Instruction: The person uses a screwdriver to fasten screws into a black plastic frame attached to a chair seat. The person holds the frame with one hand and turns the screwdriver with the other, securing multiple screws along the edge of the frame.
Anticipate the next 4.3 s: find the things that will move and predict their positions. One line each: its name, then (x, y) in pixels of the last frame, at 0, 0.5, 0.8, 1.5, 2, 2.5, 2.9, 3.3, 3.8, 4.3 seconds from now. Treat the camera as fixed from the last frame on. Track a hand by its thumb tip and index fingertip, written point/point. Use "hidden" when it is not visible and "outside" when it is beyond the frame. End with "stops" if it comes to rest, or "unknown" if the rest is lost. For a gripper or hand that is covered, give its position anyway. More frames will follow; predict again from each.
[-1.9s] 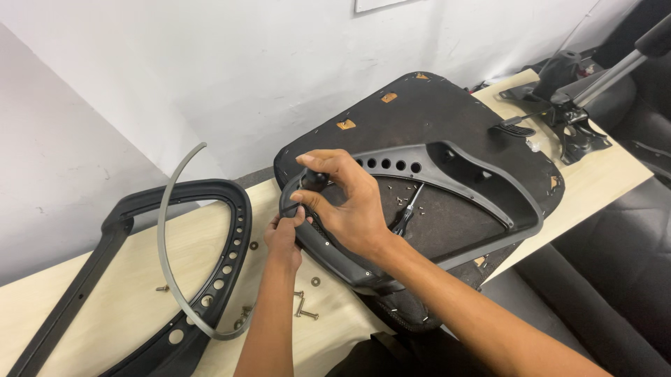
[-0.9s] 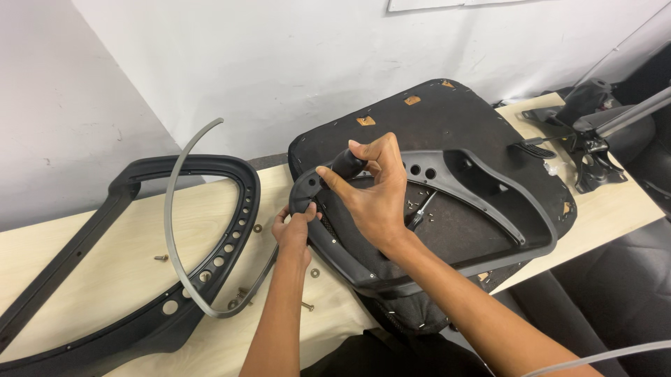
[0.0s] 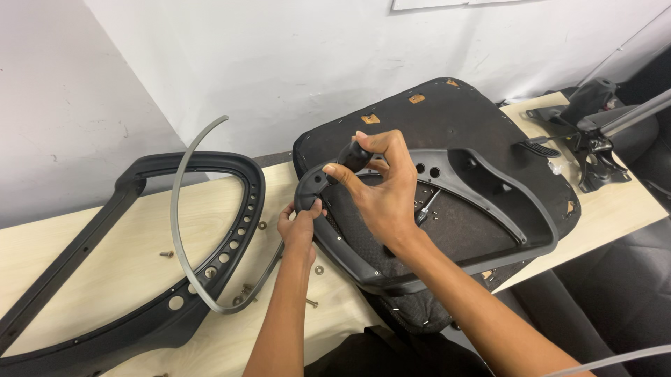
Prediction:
screwdriver with a rounded black handle: (349, 160) (343, 157) (352, 157) (350, 160) (340, 160) (338, 153) (339, 152) (344, 154) (331, 153) (334, 145)
right hand: (330, 166)/(357, 147) (330, 163)/(357, 151) (327, 160)/(364, 149) (325, 160)/(356, 142) (324, 165)/(349, 144) (325, 166)/(346, 130) (325, 167)/(351, 132) (323, 156)/(351, 136) (309, 162)/(335, 132) (319, 154)/(340, 125)

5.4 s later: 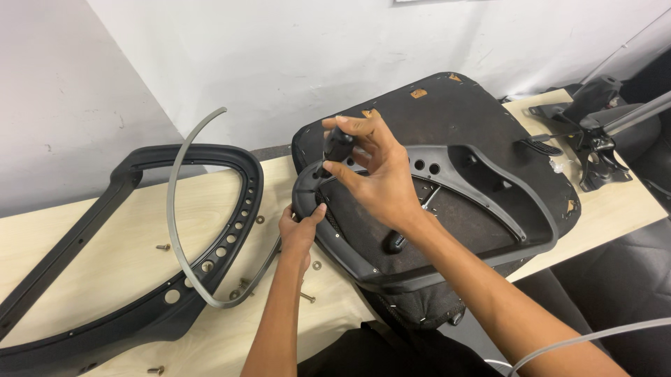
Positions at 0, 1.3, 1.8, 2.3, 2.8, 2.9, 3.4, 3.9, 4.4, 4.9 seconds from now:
screwdriver with a rounded black handle: (335, 151) (323, 153) (313, 159) (324, 147) (333, 157) (333, 149) (319, 158) (331, 146) (322, 162) (311, 149)
left hand: (324, 206)/(307, 203) (323, 208)/(303, 204) (321, 208)/(305, 204) (322, 208)/(306, 205) (323, 209)/(309, 204) (316, 202)/(307, 199) (305, 191)/(307, 188) (307, 198)/(306, 189) (311, 200)/(313, 184) (305, 204)/(307, 192)
right hand: (323, 170)/(335, 130) (299, 162)/(318, 125) (303, 172)/(309, 137) (310, 160)/(323, 125) (312, 163)/(333, 130) (317, 166)/(333, 126) (308, 171)/(311, 131) (314, 157)/(330, 119) (299, 174)/(313, 146) (298, 165)/(307, 129)

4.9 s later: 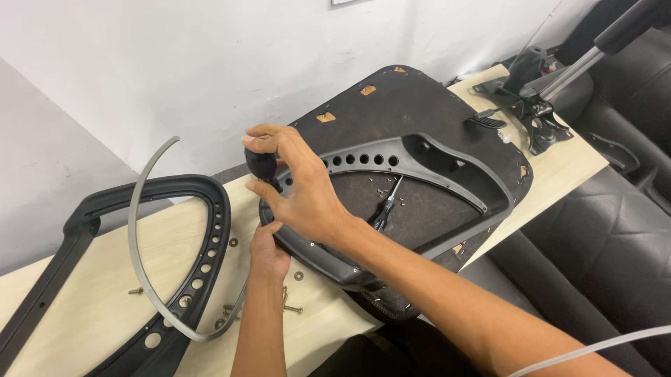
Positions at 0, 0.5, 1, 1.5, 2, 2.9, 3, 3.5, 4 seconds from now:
screwdriver with a rounded black handle: (262, 167) (293, 166) (273, 167) (292, 169) (269, 178) (260, 188) (261, 187) (260, 175) (272, 169)
right hand: (253, 185)/(253, 149) (271, 172)/(290, 140) (262, 183)/(261, 147) (275, 183)/(286, 145) (251, 187)/(260, 163) (256, 207)/(235, 171) (252, 205)/(234, 171) (251, 194)/(240, 156) (264, 186)/(258, 145)

